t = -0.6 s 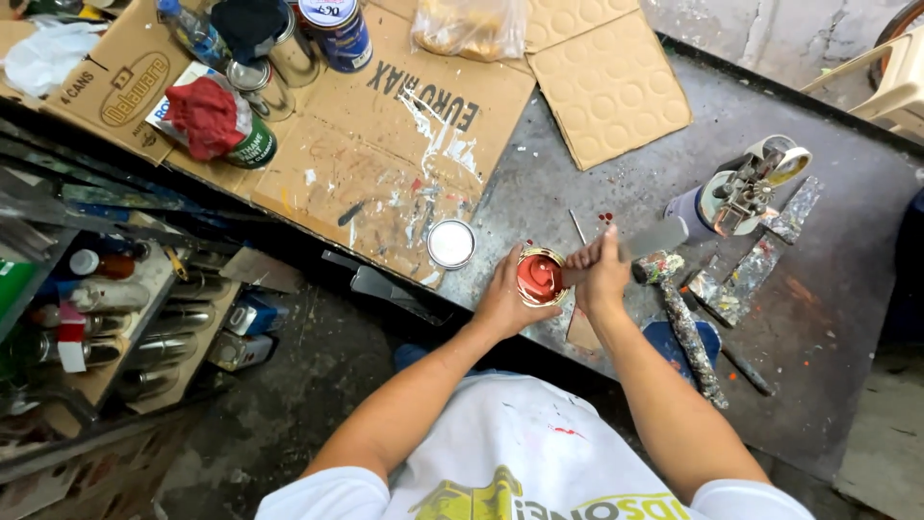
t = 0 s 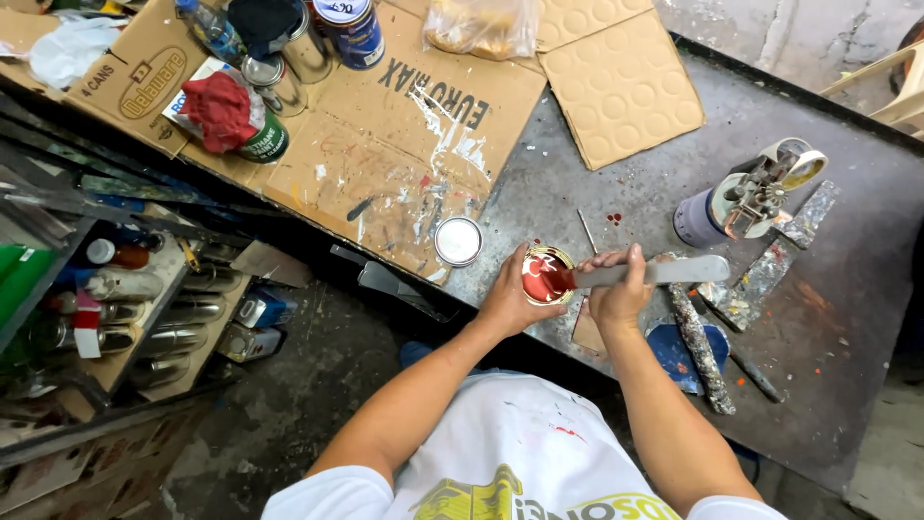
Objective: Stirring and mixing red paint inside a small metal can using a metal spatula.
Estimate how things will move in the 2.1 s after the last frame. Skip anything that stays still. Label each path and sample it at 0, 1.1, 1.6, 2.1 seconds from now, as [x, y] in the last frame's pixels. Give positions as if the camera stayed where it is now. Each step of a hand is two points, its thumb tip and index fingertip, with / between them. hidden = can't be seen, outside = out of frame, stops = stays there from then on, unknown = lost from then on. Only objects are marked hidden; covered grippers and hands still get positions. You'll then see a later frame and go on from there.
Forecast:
long metal spatula: [645, 272] [599, 230] [634, 271] [634, 297]
right hand: [641, 248]/[616, 265] [582, 214]/[573, 240] [635, 247]/[609, 266] [639, 270]/[618, 270]

